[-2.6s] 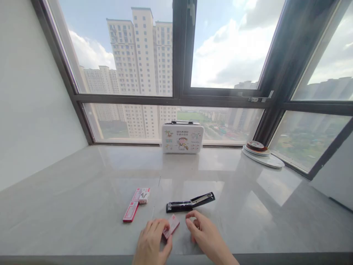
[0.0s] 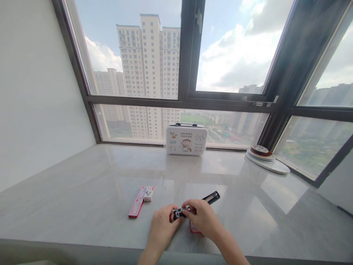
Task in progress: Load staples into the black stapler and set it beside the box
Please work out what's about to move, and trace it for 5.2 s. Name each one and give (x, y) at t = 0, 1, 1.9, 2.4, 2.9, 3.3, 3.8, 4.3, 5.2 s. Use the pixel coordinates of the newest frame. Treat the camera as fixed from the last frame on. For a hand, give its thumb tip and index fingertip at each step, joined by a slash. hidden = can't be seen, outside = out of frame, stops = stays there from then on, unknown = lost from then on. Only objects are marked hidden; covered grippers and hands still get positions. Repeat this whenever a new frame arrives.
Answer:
black stapler: (192, 208) (193, 209) (193, 209) (193, 208) (192, 209) (192, 209) (192, 209) (193, 210) (184, 212)
silver strip of staples: (186, 208) (184, 210) (182, 211) (178, 212) (182, 213) (182, 215) (183, 215) (180, 214) hidden
right hand: (186, 211)/(183, 210) (189, 205)/(189, 214) (186, 206)/(186, 214) (182, 210)/(184, 216) (184, 215)/(181, 214) (187, 214)/(184, 215) (187, 214)/(184, 214) (189, 222)/(185, 218) (193, 217)/(192, 211)

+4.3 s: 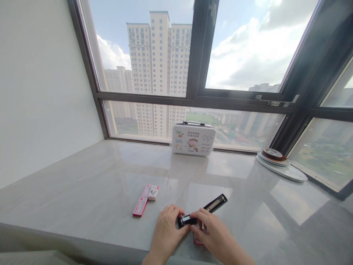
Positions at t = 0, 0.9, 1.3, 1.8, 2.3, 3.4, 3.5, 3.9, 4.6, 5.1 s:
black stapler: (200, 214) (191, 216) (204, 210) (203, 221) (202, 222) (201, 220) stops
pink staple box: (199, 239) (199, 239) (197, 234) (196, 229) (200, 238) stops
pink staple box: (140, 207) (140, 207) (140, 207) (140, 207) (140, 207) (194, 227) (193, 227) (193, 226) (193, 226) (194, 236)
pink staple box: (146, 191) (146, 191) (146, 191) (146, 191) (146, 191) (146, 191) (146, 191) (153, 200) (167, 219) (193, 223)
left hand: (188, 225)/(186, 218) (187, 224)/(186, 217) (199, 258)/(222, 249) (187, 243)/(193, 210) (165, 208)/(161, 201) (194, 246)/(197, 215) (194, 246)/(197, 213) (156, 192)/(160, 185) (167, 230)/(166, 211) (194, 244)/(197, 210)
right hand: (196, 227)/(191, 223) (200, 222)/(199, 216) (208, 212)/(210, 210) (206, 221)/(202, 215) (215, 217)/(210, 212) (203, 222)/(201, 213) (203, 222)/(201, 213) (213, 219)/(207, 214) (201, 241)/(204, 216) (200, 243)/(195, 221)

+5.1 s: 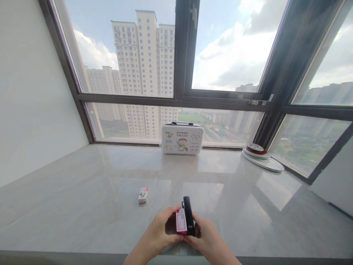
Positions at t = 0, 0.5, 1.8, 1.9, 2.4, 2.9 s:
black stapler: (189, 215) (188, 216) (197, 210) (208, 208) (244, 204) (244, 203)
pink staple box: (180, 232) (180, 232) (190, 231) (201, 227) (240, 220) (241, 219)
pink staple box: (182, 233) (181, 234) (191, 229) (203, 225) (240, 217) (240, 216)
pink staple box: (181, 220) (181, 219) (190, 215) (202, 213) (239, 207) (239, 206)
small white box: (143, 195) (143, 195) (187, 199) (197, 198) (231, 194) (232, 193)
left hand: (181, 240)/(183, 207) (151, 199)/(154, 205) (188, 198)/(183, 218) (198, 197)/(193, 215) (232, 202)/(227, 198) (231, 203)/(227, 198)
right hand: (187, 239)/(183, 218) (190, 241)/(193, 212) (196, 232)/(192, 216) (207, 227)/(202, 214) (244, 220)/(240, 212) (247, 220)/(245, 206)

